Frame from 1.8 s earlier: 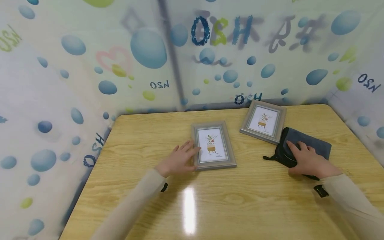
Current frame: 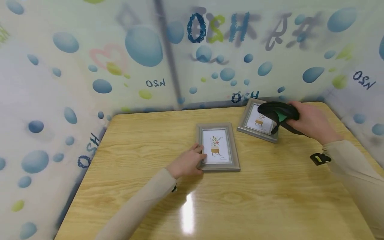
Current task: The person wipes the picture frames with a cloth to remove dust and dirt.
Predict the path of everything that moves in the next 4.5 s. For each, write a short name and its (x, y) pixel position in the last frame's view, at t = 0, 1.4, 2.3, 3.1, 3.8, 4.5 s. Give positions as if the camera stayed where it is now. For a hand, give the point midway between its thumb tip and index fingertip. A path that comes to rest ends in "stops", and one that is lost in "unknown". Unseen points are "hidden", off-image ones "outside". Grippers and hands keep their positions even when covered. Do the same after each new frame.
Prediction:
dark gray cleaning cloth: (281, 115) (225, 125) (223, 124) (210, 126) (204, 127) (223, 120)
right hand: (284, 114) (216, 131) (222, 130) (210, 133) (202, 135) (223, 123)

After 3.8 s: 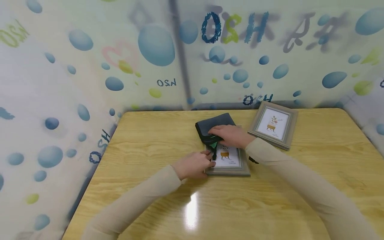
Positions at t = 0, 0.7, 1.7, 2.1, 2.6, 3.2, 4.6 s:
dark gray cleaning cloth: (215, 130) (234, 124) (230, 120) (217, 122) (221, 121) (239, 121) (238, 128)
gray picture frame with plant print: (273, 125) (273, 125) (273, 125) (273, 125) (273, 125) (281, 123) (281, 123)
right hand: (211, 137) (234, 126) (227, 122) (213, 125) (219, 124) (236, 127) (240, 136)

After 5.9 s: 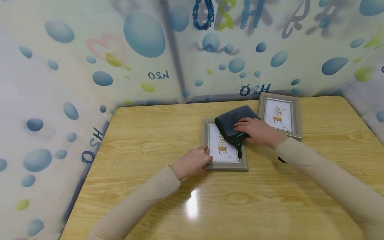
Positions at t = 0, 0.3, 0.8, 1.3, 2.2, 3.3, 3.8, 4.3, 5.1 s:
dark gray cleaning cloth: (236, 124) (238, 144) (236, 150) (234, 125) (239, 143) (239, 141) (235, 125) (235, 126) (236, 140)
gray picture frame with plant print: (225, 144) (224, 144) (224, 144) (225, 144) (224, 143) (221, 137) stops
right hand: (237, 135) (240, 154) (241, 160) (233, 129) (238, 149) (237, 148) (233, 128) (234, 132) (237, 143)

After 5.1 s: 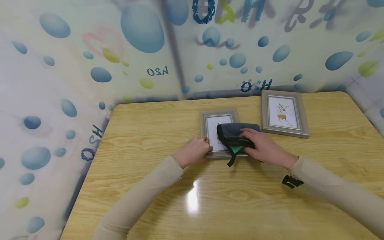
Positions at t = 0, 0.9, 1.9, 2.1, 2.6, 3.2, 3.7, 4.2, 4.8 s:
dark gray cleaning cloth: (237, 138) (207, 120) (212, 122) (230, 119) (215, 123) (236, 121) (219, 125) (236, 124) (229, 124)
right hand: (238, 141) (206, 126) (210, 132) (225, 128) (211, 132) (232, 130) (216, 135) (231, 134) (222, 134)

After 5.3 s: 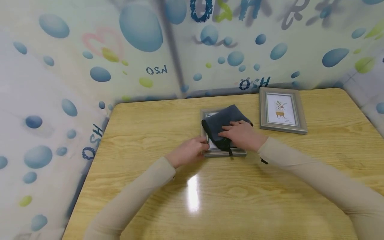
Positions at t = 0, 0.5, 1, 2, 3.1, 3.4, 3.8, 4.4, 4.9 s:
dark gray cleaning cloth: (226, 126) (223, 124) (227, 129) (232, 128) (236, 128) (220, 131) (232, 130) (226, 120) (227, 132)
right hand: (223, 137) (218, 135) (225, 140) (230, 140) (234, 140) (217, 142) (232, 142) (219, 129) (228, 144)

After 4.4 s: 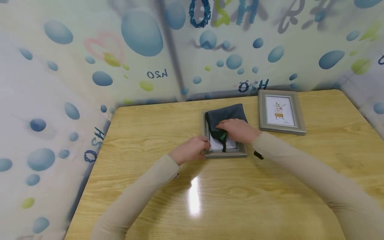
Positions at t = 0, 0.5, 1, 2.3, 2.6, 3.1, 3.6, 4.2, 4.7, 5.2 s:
dark gray cleaning cloth: (226, 122) (227, 134) (245, 123) (224, 142) (217, 144) (231, 143) (224, 144) (237, 147) (216, 149) (248, 145)
left hand: (204, 157) (203, 156) (203, 156) (201, 132) (201, 130) (201, 133) stops
right hand: (219, 130) (228, 145) (246, 133) (223, 154) (217, 156) (231, 154) (221, 154) (237, 161) (215, 163) (248, 158)

